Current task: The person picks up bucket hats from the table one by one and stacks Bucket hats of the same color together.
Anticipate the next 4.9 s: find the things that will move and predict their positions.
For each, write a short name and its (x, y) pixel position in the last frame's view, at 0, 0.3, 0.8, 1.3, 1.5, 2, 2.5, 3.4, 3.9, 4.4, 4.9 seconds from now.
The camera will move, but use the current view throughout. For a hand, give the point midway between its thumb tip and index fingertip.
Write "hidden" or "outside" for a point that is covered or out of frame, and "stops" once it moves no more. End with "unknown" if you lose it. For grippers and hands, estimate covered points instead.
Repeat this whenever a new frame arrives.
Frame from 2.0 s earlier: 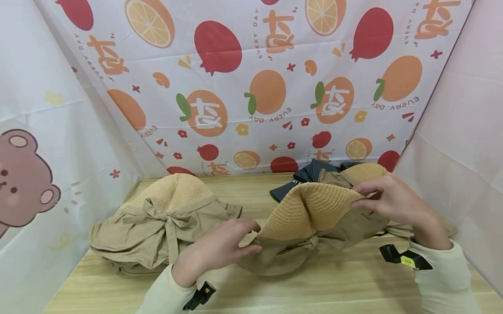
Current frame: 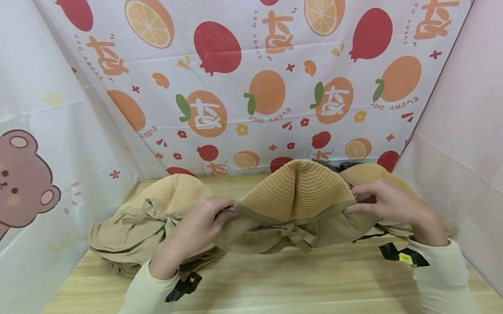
straw bucket hat with khaki brim and bow: (294, 209) (293, 211) (298, 222) (277, 210) (254, 197) (204, 179) (182, 190) (163, 204) (165, 206) (166, 207) (169, 209)
left hand: (226, 216) (223, 216) (219, 224) (200, 211) (181, 199) (133, 177) (105, 182) (93, 197) (100, 210) (103, 207) (147, 199)
right hand: (338, 212) (334, 213) (334, 216) (318, 206) (298, 199) (252, 183) (227, 186) (201, 194) (202, 197) (200, 190) (181, 205)

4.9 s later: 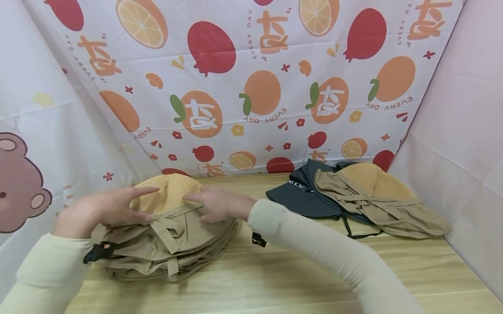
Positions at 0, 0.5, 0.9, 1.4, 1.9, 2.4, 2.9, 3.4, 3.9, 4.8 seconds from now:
left hand: (141, 204) (146, 206) (147, 208) (148, 208) (148, 208) (147, 208) (145, 206) (194, 213) (219, 230) (231, 246)
right hand: (176, 210) (177, 212) (180, 213) (181, 213) (181, 213) (181, 214) (188, 210) (233, 210) (298, 190) (388, 182)

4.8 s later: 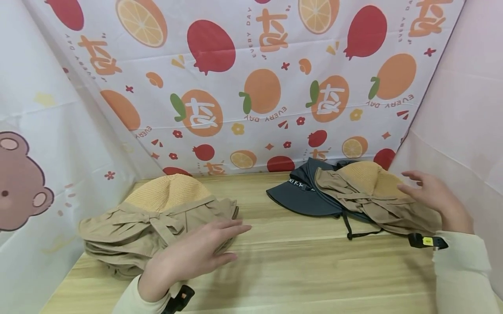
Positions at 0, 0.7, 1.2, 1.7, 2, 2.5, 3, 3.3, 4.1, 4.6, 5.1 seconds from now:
straw bucket hat with khaki brim and bow: (373, 195) (373, 195) (370, 191) (367, 186) (365, 183) (350, 184) (315, 203) (296, 214) (279, 219) (277, 219) (274, 217)
left hand: (231, 244) (228, 245) (227, 247) (224, 245) (221, 242) (222, 240) (220, 232) (220, 228) (219, 251) (213, 236) (199, 234)

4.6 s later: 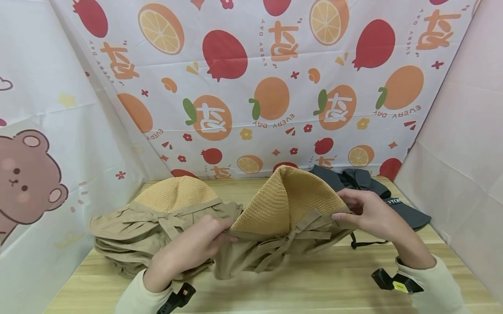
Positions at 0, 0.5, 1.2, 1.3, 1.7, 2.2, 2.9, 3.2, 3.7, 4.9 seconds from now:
straw bucket hat with khaki brim and bow: (286, 222) (283, 220) (283, 226) (283, 227) (279, 229) (267, 223) (231, 210) (205, 202) (187, 199) (170, 207)
left hand: (221, 237) (207, 235) (213, 239) (212, 239) (201, 242) (189, 234) (149, 211) (125, 199) (103, 188) unknown
right hand: (318, 212) (327, 223) (331, 224) (331, 226) (329, 231) (320, 218) (281, 194) (257, 186) (238, 184) (218, 199)

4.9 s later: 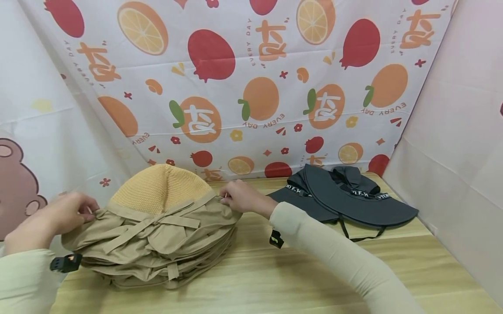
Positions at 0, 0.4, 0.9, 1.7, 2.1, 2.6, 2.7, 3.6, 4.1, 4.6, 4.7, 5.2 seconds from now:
straw bucket hat with khaki brim and bow: (160, 215) (161, 214) (166, 214) (168, 219) (169, 219) (171, 218) (171, 218) (167, 217) stops
dark grey bucket hat with lettered band: (353, 194) (353, 194) (353, 194) (353, 194) (353, 194) (353, 194) (353, 194) (353, 194) (353, 194) (353, 194) (362, 193) (362, 199)
right hand: (210, 204) (200, 193) (181, 207) (187, 212) unknown

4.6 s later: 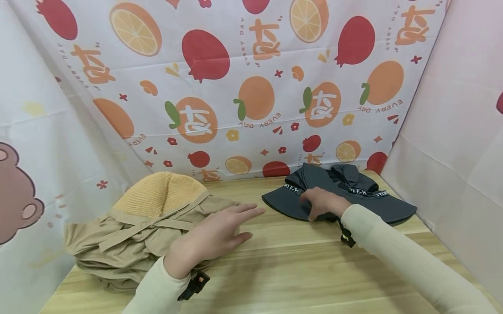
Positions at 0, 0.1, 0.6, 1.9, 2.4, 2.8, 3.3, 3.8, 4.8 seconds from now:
dark grey bucket hat with lettered band: (353, 191) (352, 192) (351, 194) (342, 198) (343, 200) (346, 198) (349, 196) (348, 192) (324, 211)
dark grey bucket hat with lettered band: (291, 197) (292, 197) (289, 200) (285, 210) (285, 210) (285, 210) (285, 210) (285, 210) hidden
left hand: (245, 225) (245, 227) (245, 232) (248, 235) unknown
right hand: (291, 210) (296, 214) (291, 221) (358, 203) (362, 207) unknown

